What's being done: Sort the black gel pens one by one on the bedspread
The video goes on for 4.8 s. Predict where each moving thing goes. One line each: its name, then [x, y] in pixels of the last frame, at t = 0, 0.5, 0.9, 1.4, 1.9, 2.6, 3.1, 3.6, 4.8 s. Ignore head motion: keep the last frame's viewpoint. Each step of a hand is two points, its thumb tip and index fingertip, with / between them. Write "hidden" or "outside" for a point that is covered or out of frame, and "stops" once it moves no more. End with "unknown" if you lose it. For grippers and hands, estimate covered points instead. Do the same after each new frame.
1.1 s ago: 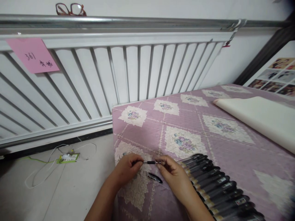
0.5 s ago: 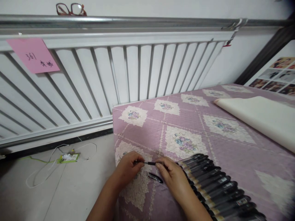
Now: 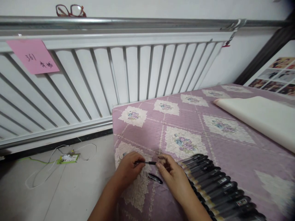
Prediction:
black gel pen: [149, 163] [148, 163] [149, 163] [144, 158] [140, 156] [146, 162] [148, 161] [153, 165] [198, 176]
black pen cap: [155, 179] [155, 179] [155, 179] [155, 179] [158, 170] [158, 163] [158, 163] hidden hidden
left hand: [142, 164]/[145, 163] [142, 163]/[145, 163] [142, 164]/[145, 163] [138, 159]/[141, 159] [135, 156]/[137, 156] [140, 162]/[140, 163] [140, 157]/[142, 153] [146, 164]/[150, 164] [155, 162]/[157, 162]
right hand: [158, 162]/[156, 161] [156, 163]/[155, 162] [157, 163]/[156, 166] [157, 163]/[155, 163] [157, 172]/[153, 168] [158, 165]/[154, 161] [158, 164]/[154, 160] [162, 169]/[156, 164] [210, 176]/[198, 170]

